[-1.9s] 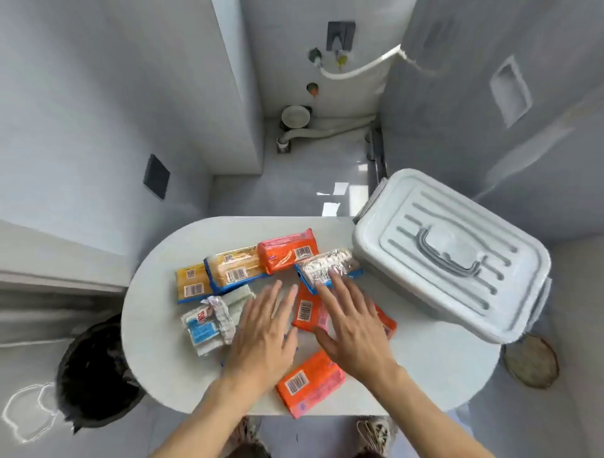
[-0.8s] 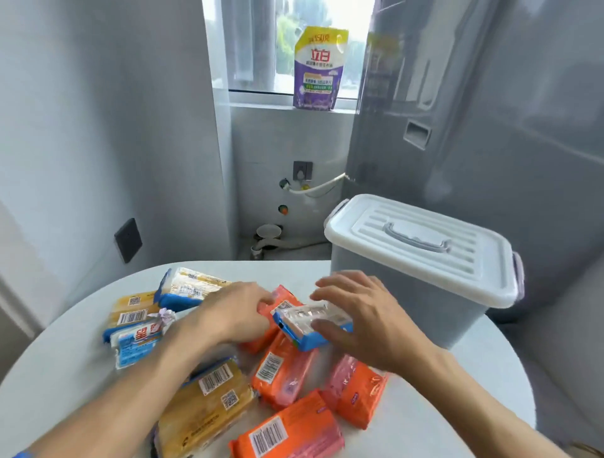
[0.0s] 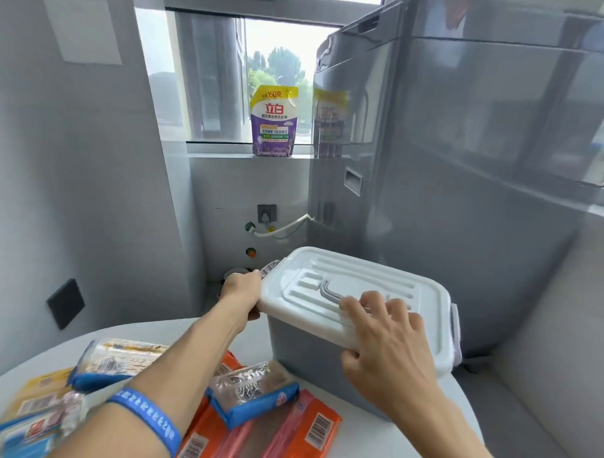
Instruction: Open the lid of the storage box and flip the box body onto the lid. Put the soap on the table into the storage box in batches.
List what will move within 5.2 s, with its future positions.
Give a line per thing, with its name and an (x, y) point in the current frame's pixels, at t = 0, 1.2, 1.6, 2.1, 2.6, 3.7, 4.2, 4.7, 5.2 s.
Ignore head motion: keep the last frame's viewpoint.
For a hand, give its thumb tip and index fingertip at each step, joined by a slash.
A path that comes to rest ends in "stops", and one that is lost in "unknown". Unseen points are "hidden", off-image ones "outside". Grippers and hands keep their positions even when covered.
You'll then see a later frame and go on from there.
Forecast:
white box lid with handle: (357, 300) (345, 294) (344, 286) (362, 287) (396, 271) (356, 391) stops
blue plastic storage box: (326, 359) (347, 369) (351, 365) (351, 365) (323, 312) (348, 285) (373, 315) (366, 313) (359, 325)
left hand: (251, 272)/(253, 284) (369, 337)/(351, 325) (371, 319)/(361, 304) (380, 333)/(368, 302) (282, 326)/(298, 314) (313, 303)/(329, 291) (350, 318)/(359, 307) (301, 307)/(322, 292) (278, 325)/(285, 294)
right hand: (348, 356)/(345, 315) (425, 335)/(440, 346) (429, 306)/(429, 286) (391, 330)/(403, 320) (434, 324)/(445, 327) (461, 341)/(451, 320) (455, 339)/(442, 327) (447, 344)/(447, 304) (400, 431)/(370, 414)

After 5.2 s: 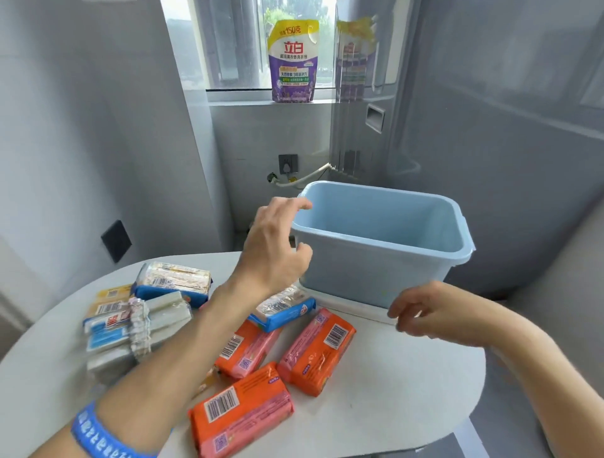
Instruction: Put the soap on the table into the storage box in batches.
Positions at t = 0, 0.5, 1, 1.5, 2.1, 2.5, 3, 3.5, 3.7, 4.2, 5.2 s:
pale soap bar in blue-edged wrapper: (283, 306) (256, 279) (299, 190) (337, 222) (336, 245) (323, 238) hidden hidden hidden hidden hidden
orange wrapped soap bar: (317, 350) (335, 344) (410, 217) (400, 242) (387, 248) (399, 250) hidden hidden hidden hidden hidden
orange wrapped soap bar: (235, 299) (235, 299) (235, 299) (235, 299) (235, 299) (235, 299) (236, 297) (207, 249) (238, 226) (326, 215) (316, 236)
orange wrapped soap bar: (245, 348) (245, 348) (245, 348) (245, 348) (245, 348) (245, 348) (249, 350) (286, 266) (312, 241) (373, 240) hidden
left hand: (298, 246)/(304, 220) (263, 278)/(264, 288) (303, 195)/(310, 195) (328, 226)/(332, 209) (319, 250)/(319, 254) (318, 200)/(326, 196) (236, 315)/(238, 285) (211, 233)/(238, 242) (252, 220)/(268, 222) (332, 222)/(320, 217) (211, 264)/(218, 253)
right hand: (404, 334)/(379, 322) (327, 346)/(333, 339) (403, 183)/(390, 194) (394, 235)/(398, 232) (394, 274)/(384, 278) (383, 227)/(368, 227) (267, 342)/(236, 324) (289, 251)/(262, 258) (303, 220)/(288, 226) (369, 238)/(379, 234) (243, 310)/(234, 298)

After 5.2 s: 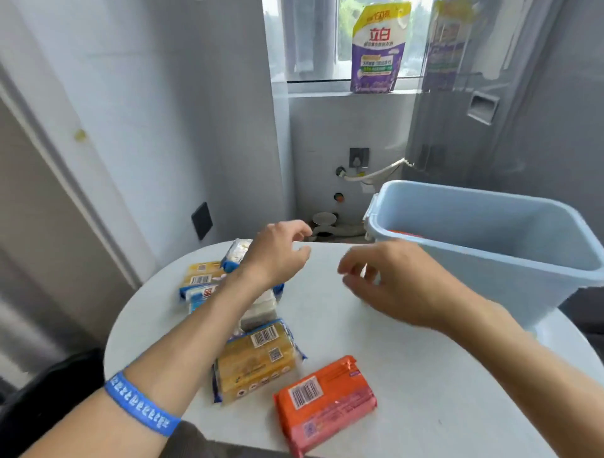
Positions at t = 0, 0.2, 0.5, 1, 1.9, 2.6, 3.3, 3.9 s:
orange wrapped soap bar: (325, 402) (315, 408) (331, 376) (403, 284) (498, 248) (490, 248) (480, 248) (480, 248)
yellow soap bar in blue-edged wrapper: (241, 257) (268, 268) (264, 272) (307, 213) (454, 238) (450, 240) (445, 242) (445, 242)
yellow soap bar in blue-edged wrapper: (202, 277) (202, 277) (202, 277) (202, 277) (202, 277) (202, 277) (223, 277) (260, 216)
yellow soap bar in blue-edged wrapper: (255, 359) (255, 359) (255, 359) (255, 359) (255, 359) (255, 359) (258, 371) (348, 272)
left hand: (300, 251)/(306, 241) (270, 274)/(275, 246) (266, 287)/(264, 265) (308, 184)/(335, 204) (453, 235)/(433, 236) (369, 202)/(375, 199) (225, 289)/(223, 275) (252, 197)/(281, 222)
right hand: (341, 301)/(331, 288) (331, 443)/(293, 377) (342, 399)/(321, 348) (418, 261)/(371, 277) (501, 235)/(504, 224) (412, 214)/(403, 217) (245, 405)/(234, 349) (350, 244)/(315, 264)

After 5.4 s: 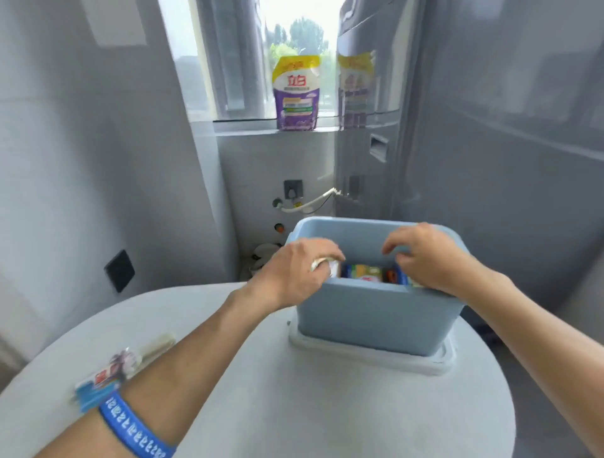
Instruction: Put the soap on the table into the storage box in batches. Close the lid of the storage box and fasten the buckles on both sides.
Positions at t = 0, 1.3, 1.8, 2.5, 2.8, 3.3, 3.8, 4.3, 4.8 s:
white box lid with handle: (370, 354) (370, 354) (370, 354) (370, 354) (370, 354) (370, 354) (370, 354) (370, 354) (393, 316)
blue plastic storage box: (377, 288) (377, 288) (377, 288) (377, 288) (377, 288) (377, 288) (373, 272) (274, 298) (269, 297)
plastic-wrapped bundle of white soap bars: (123, 370) (244, 360) (246, 368) (294, 272) (387, 239) (258, 284) stops
left hand: (317, 262)/(332, 262) (260, 375)/(254, 335) (262, 377)/(255, 334) (294, 262)/(303, 255) (374, 246)/(364, 247) (331, 313)/(327, 289) (275, 306)/(301, 291) (254, 325)/(256, 299) (292, 311)/(284, 299)
right hand: (402, 249)/(383, 252) (265, 357)/(268, 314) (254, 374)/(260, 322) (305, 260)/(312, 243) (388, 234)/(396, 247) (380, 284)/(394, 274) (407, 324)/(414, 315) (321, 306)/(308, 283) (350, 362)/(359, 320)

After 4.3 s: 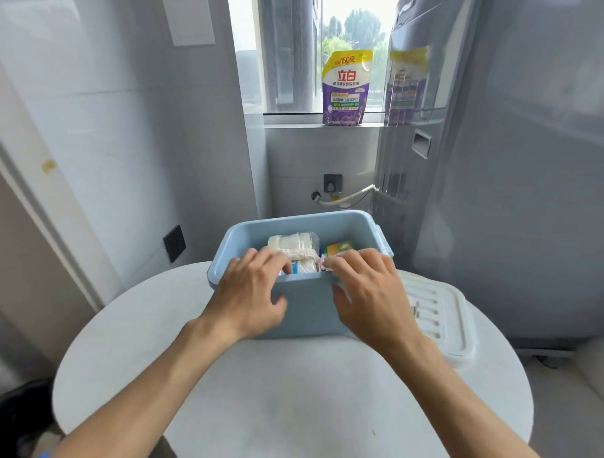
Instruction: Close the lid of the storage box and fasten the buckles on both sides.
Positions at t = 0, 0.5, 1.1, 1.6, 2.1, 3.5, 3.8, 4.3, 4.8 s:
white box lid with handle: (427, 314) (413, 308) (491, 327) (342, 239) (286, 251) (296, 253) (296, 254) (287, 253) (288, 233)
blue plastic storage box: (302, 276) (297, 275) (298, 281) (286, 298) (286, 298) (292, 308) (291, 310) (281, 309) (284, 282)
left hand: (282, 297)/(286, 275) (316, 290)/(311, 278) (319, 298)/(315, 286) (250, 251)/(263, 236) (220, 244)/(225, 240) (225, 257)/(229, 265) (220, 255)/(213, 277) (244, 291)/(230, 248) (244, 268)/(230, 235)
right hand: (343, 288)/(333, 265) (367, 346)/(380, 310) (432, 305)/(479, 313) (329, 267)/(355, 241) (274, 292)/(293, 261) (377, 256)/(376, 265) (379, 256)/(388, 269) (372, 290)/(366, 275) (342, 267)/(344, 255)

